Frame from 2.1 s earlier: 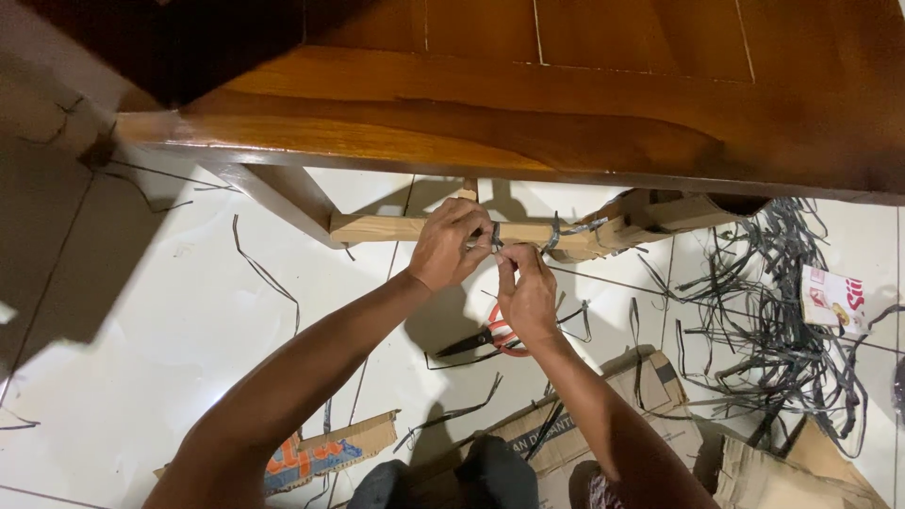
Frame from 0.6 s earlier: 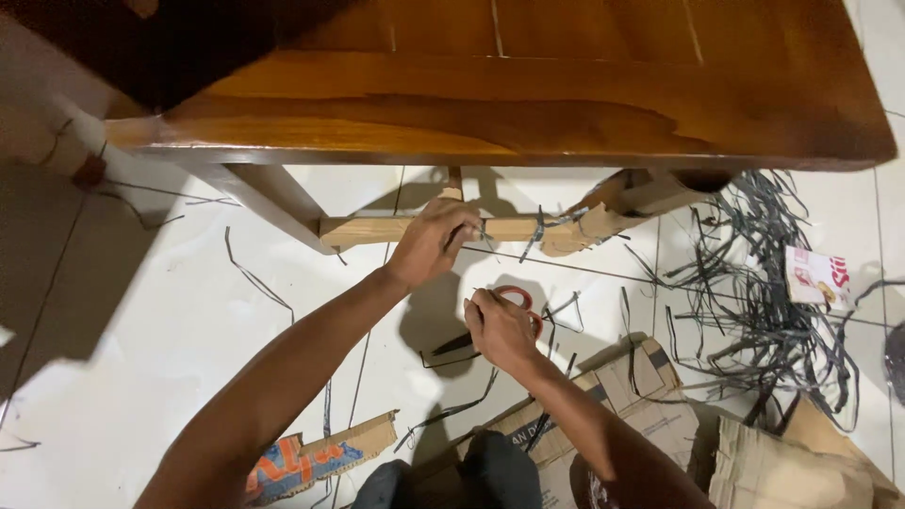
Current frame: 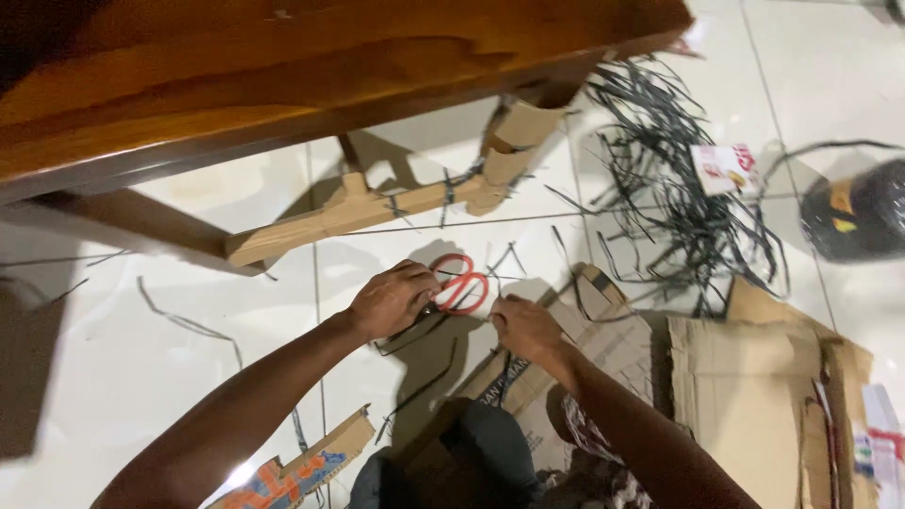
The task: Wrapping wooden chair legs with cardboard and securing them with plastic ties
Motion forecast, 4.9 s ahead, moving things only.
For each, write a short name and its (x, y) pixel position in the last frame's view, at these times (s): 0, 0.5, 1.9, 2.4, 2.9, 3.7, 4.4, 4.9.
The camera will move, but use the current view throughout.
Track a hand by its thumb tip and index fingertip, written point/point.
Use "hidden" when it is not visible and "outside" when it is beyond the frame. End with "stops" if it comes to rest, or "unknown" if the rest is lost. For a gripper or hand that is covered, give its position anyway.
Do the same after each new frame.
thin black plastic tie: hidden (503, 313) (510, 301) (444, 291) (392, 278) (390, 274) (381, 244) (354, 233)
left hand: (431, 293)/(432, 297) (482, 302)/(487, 296) (493, 279)/(510, 276) (441, 285)/(453, 277) (364, 264)/(364, 259) (340, 216)/(327, 224) (346, 229)/(332, 221) (347, 233)/(323, 209)
right hand: (496, 319)/(495, 317) (530, 352)/(520, 335) (514, 322)/(515, 305) (456, 302)/(457, 278) (420, 319)/(421, 319) (397, 287)/(393, 291) (389, 266)/(386, 261) (363, 231)/(366, 227)

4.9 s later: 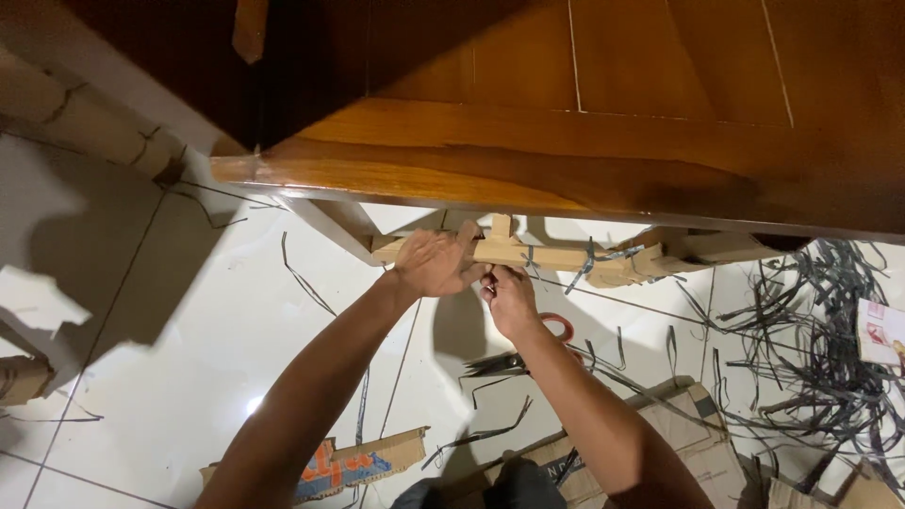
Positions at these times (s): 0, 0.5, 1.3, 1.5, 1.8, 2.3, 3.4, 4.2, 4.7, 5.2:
thin black plastic tie: (481, 266) (485, 258) (477, 260) (478, 260) (480, 247) (487, 251) hidden hidden hidden hidden
long black plastic strip: hidden hidden hidden hidden hidden hidden (723, 413) (511, 372) (486, 334) (486, 334)
left hand: (484, 269)/(467, 238) (488, 240)/(472, 253) (485, 238)/(472, 251) (482, 239)/(471, 253) (478, 241)/(468, 254) (486, 243)/(474, 251) (592, 304)/(601, 321) (450, 496)/(439, 489) (473, 454)/(490, 436) (533, 403)/(534, 388)
right hand: (486, 264)/(489, 260) (487, 266)/(490, 262) (486, 275)/(477, 277) (487, 275)/(476, 276) (496, 244)/(483, 247) (482, 471)/(510, 461) outside (643, 408)/(635, 398) (622, 389)/(627, 359) (659, 367)/(660, 353)

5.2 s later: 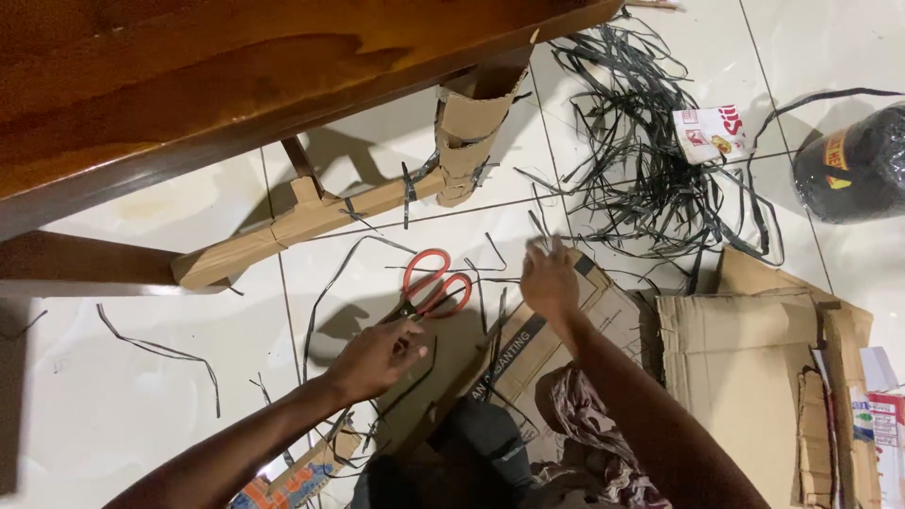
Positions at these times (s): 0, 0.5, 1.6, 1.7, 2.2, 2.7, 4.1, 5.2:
short black plastic tie: (539, 229) (411, 321) (357, 296) (371, 278) (333, 279) (289, 257) (250, 255) (237, 229)
left hand: (419, 348)/(420, 333) (413, 321)/(427, 301) (348, 319)/(344, 305) (316, 288)/(298, 255) (286, 235)/(270, 240) (240, 232)/(246, 250) (236, 231)/(250, 241) (216, 232)/(236, 240)
right hand: (526, 257)/(527, 244) (424, 345)/(407, 328) (358, 277)/(352, 283) (366, 275)/(364, 283) (334, 288)/(337, 296) (289, 267)/(291, 274) (247, 271)/(249, 272) (223, 208)/(232, 210)

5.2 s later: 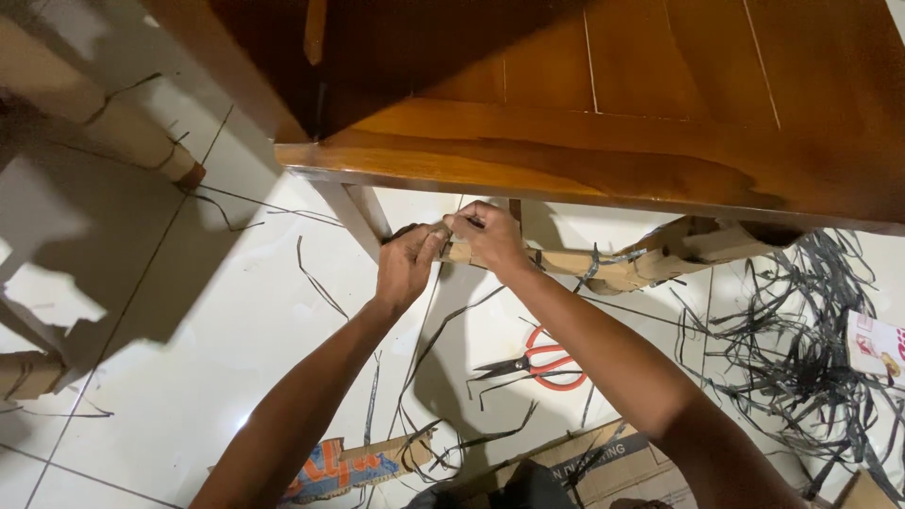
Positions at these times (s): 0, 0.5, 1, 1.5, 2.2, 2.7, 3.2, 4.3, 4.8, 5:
left hand: (442, 232)/(447, 243) (447, 234)/(449, 241) (445, 241)/(443, 241) (440, 239)/(443, 244) (438, 237)/(444, 233) (436, 238)/(442, 234) (435, 243)/(448, 225) (427, 239)/(431, 232) (428, 232)/(427, 210) (426, 231)/(426, 212)
right hand: (449, 216)/(452, 219) (446, 230)/(445, 224) (437, 241)/(434, 241) (442, 242)/(440, 241) (455, 238)/(447, 232) (455, 238)/(449, 230) (449, 245)/(443, 236) (462, 247)/(447, 244) (462, 270)/(455, 270) (461, 278)/(453, 280)

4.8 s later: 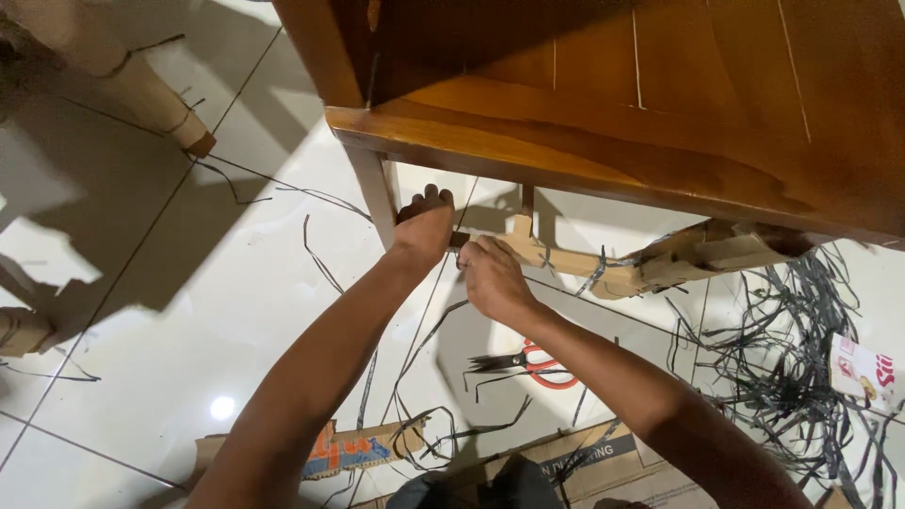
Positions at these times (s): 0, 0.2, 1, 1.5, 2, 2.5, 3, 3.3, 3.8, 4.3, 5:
short black plastic tie: (457, 242) (456, 242) (452, 241) (455, 221) (454, 226) (449, 222) (458, 215) (458, 220) stops
left hand: (437, 225)/(437, 203) (434, 224)/(435, 205) (437, 224)/(441, 205) (443, 225)/(443, 212) (442, 229)/(444, 211) (449, 244)/(438, 233) (451, 237)/(448, 228) (457, 229)/(449, 226) (454, 230)/(453, 226) (455, 230)/(449, 230) (455, 235)/(456, 231)
right hand: (470, 264)/(464, 264) (470, 272)/(462, 273) (457, 254)/(455, 259) (462, 213)/(457, 225) (462, 228)/(456, 237) (471, 217)/(464, 225) (463, 231)/(455, 237) (478, 227)/(475, 210) (460, 250)/(460, 246) (457, 245)/(458, 241) (459, 230)/(464, 231)

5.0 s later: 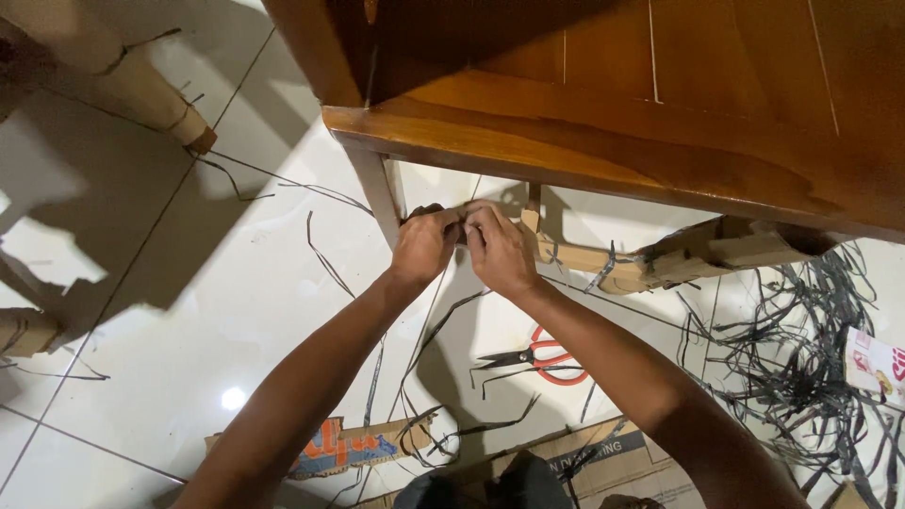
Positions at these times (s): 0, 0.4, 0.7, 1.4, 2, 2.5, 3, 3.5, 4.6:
short black plastic tie: (462, 219) (457, 221) (462, 218) (464, 220) (459, 225) (457, 222) (456, 225) (457, 226) (464, 238)
right hand: (466, 226)/(470, 227) (461, 237)/(463, 239) (469, 227)/(471, 233) (465, 221)/(474, 219) (464, 225)/(463, 221) (464, 227)/(463, 221) (470, 230)/(465, 222) (465, 229)/(465, 226) (476, 257)/(479, 263)

